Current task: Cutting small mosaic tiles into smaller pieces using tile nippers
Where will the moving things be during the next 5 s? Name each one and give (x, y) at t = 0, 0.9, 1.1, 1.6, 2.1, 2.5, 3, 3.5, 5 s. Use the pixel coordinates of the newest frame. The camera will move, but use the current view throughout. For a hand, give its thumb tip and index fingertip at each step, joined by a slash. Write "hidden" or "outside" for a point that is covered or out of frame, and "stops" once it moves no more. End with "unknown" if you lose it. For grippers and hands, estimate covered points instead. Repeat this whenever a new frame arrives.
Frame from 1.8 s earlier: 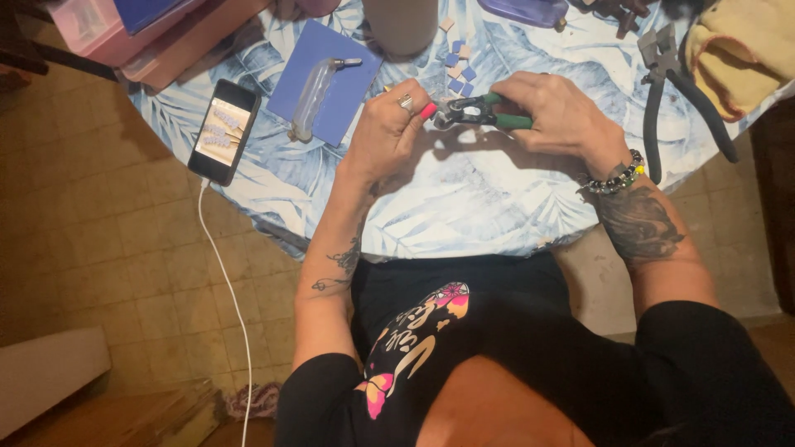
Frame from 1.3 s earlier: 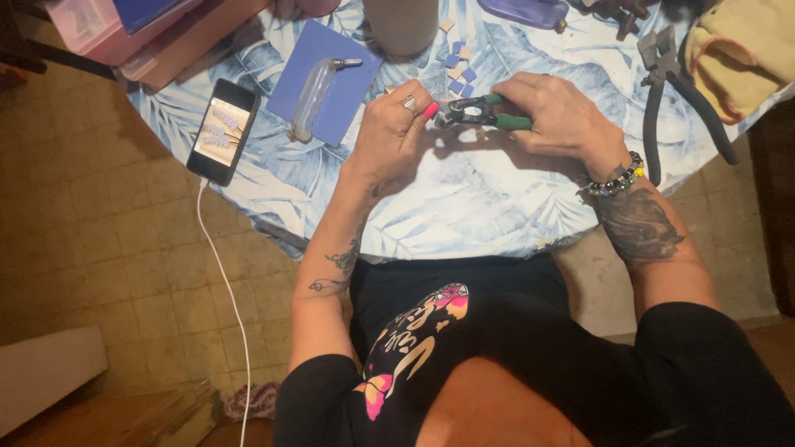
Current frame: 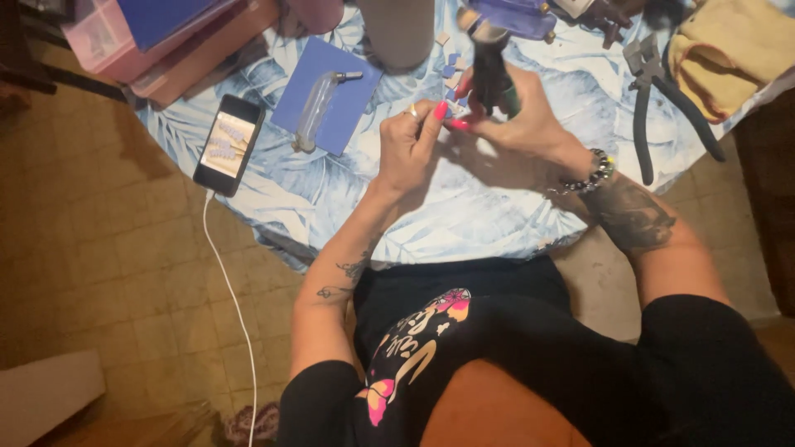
green-handled tile nippers: (491, 72) (488, 80) (485, 84) (486, 86) (488, 91) (533, 76) (570, 97) stops
small blue mosaic tile: (448, 117) (447, 113) (451, 114) (450, 113) hidden hidden hidden (392, 202) (363, 177)
left hand: (442, 109)/(445, 133) (436, 108)/(455, 120) (442, 108)/(439, 141) (446, 104)/(449, 158) (438, 108)/(454, 161) (432, 114)/(458, 128) (424, 193)/(439, 216) (382, 212)/(391, 222) (354, 191)/(344, 186)
right hand: (453, 123)/(460, 93) (456, 114)/(460, 94) (460, 113)/(459, 95) (458, 113)/(462, 91) (459, 114)/(462, 92) (517, 102)/(553, 60) (478, 149)/(486, 133) (398, 201)/(393, 200) (377, 179)/(381, 173)

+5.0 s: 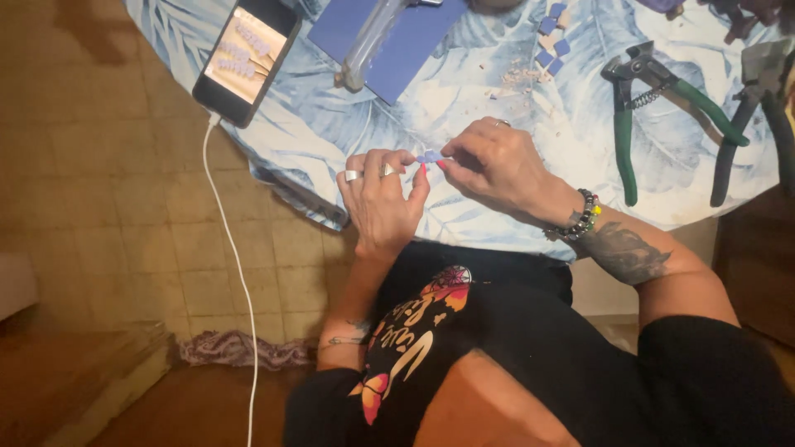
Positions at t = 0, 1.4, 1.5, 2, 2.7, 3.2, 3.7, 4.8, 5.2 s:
left hand: (418, 171)/(410, 165) (406, 164)/(397, 156) stops
right hand: (444, 160)/(450, 154) (434, 149)/(440, 145) stops

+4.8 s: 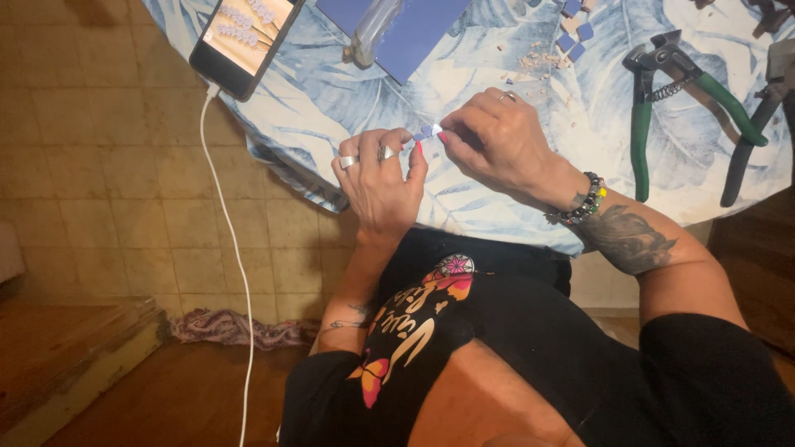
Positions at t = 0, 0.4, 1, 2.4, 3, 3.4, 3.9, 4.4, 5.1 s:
green-handled tile nippers: (671, 93) (671, 93) (671, 93) (671, 93) outside (722, 122) (735, 110) (771, 111) (608, 51)
left hand: (412, 144)/(406, 136) (413, 145)/(407, 137) (474, 156)/(472, 143) (521, 161)/(526, 134) (576, 58)/(588, 38) (566, 52)/(579, 34) (561, 61)/(581, 35) (646, 98)/(624, 104) (590, 52)/(580, 50)
right hand: (444, 132)/(450, 126) (445, 131)/(451, 125) (619, 136)/(638, 109) (629, 143)/(657, 142) outside/(775, 185) (706, 178)/(718, 184) (724, 165)/(757, 139) (714, 146)/(717, 123) (650, 83)/(660, 61)

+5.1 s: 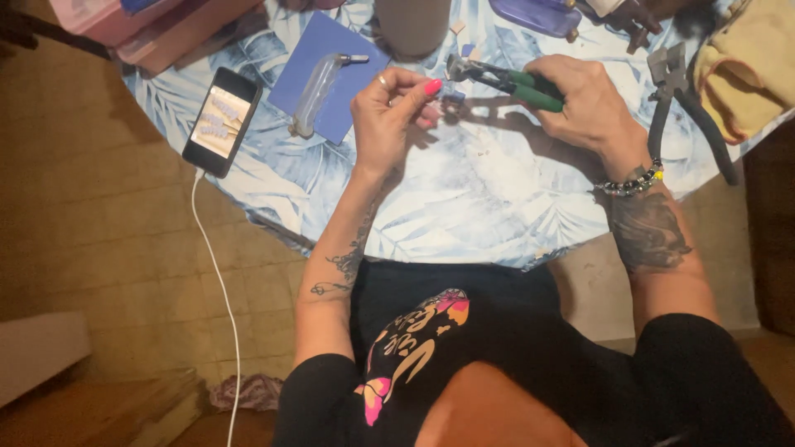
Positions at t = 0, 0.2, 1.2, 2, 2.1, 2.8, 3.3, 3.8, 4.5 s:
green-handled tile nippers: (501, 81) (503, 83) (503, 91) (500, 95) (500, 96) (499, 96) (500, 95) (493, 97) (474, 92)
left hand: (435, 84)/(431, 84) (436, 84)/(441, 81) (438, 87)/(444, 88) (443, 88)/(447, 91) (442, 89)/(449, 92) (442, 87)/(448, 86) (442, 94)/(444, 99) (434, 100)/(430, 107) (444, 98)/(454, 79)
right hand: (524, 98)/(527, 80) (531, 100)/(528, 74) (540, 111)/(524, 78) (544, 116)/(527, 81) (544, 115)/(526, 82) (539, 110)/(528, 87) (544, 112)/(537, 83) (535, 117)/(535, 83) (463, 135)/(484, 86)

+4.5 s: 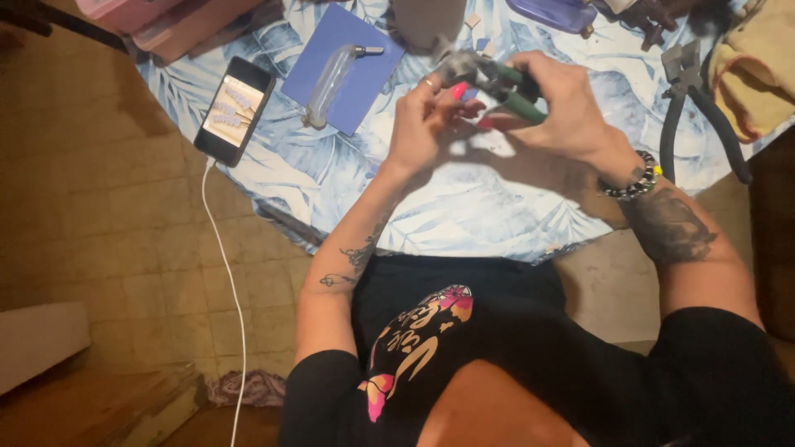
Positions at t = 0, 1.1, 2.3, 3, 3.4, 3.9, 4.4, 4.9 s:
green-handled tile nippers: (494, 83) (474, 88) (507, 75) (501, 84) (503, 87) stops
small blue mosaic tile: hidden hidden (450, 67) (450, 71) (449, 79) (449, 84) (451, 87) (454, 90)
left hand: (465, 88)/(474, 70) (439, 92)/(463, 111) (442, 80)/(445, 68) (440, 76)/(447, 66) (440, 73)/(448, 67) (436, 82)/(438, 99) (441, 82)/(435, 111) (445, 84)/(434, 118)
right hand: (482, 127)/(504, 78) (481, 112)/(487, 73) (533, 104)/(528, 76) (532, 105)/(525, 80) (530, 99)/(525, 86) (530, 103)/(526, 88) (534, 106)/(524, 89) (538, 110)/(528, 89)

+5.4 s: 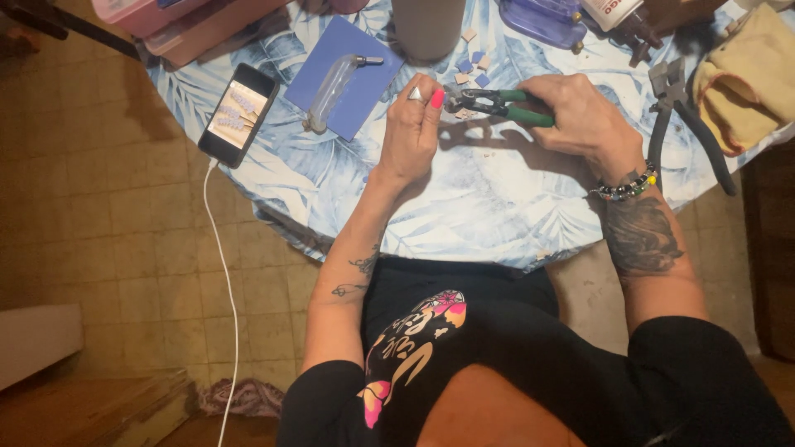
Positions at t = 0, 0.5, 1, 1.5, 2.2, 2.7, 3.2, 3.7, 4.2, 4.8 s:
small blue mosaic tile: (446, 98) (447, 100) (445, 100) (445, 100) (445, 102) (446, 102) (447, 104) (448, 117) (447, 102) (447, 104)
left hand: (438, 91)/(424, 121) (437, 93)/(427, 124) (437, 94)/(430, 122) (436, 94)/(426, 124) (436, 95)/(428, 124) (438, 94)/(428, 122) (440, 93)/(429, 129) (442, 107)/(429, 127) (439, 97)/(429, 127) (440, 97)/(430, 125)
right hand: (530, 116)/(522, 103) (530, 116)/(525, 106) (527, 116)/(525, 104) (523, 113)/(516, 96) (524, 115)/(516, 88) (524, 113)/(518, 100) (527, 116)/(516, 94) (535, 121)/(522, 105) (527, 114)/(517, 99) (523, 113)/(522, 103)

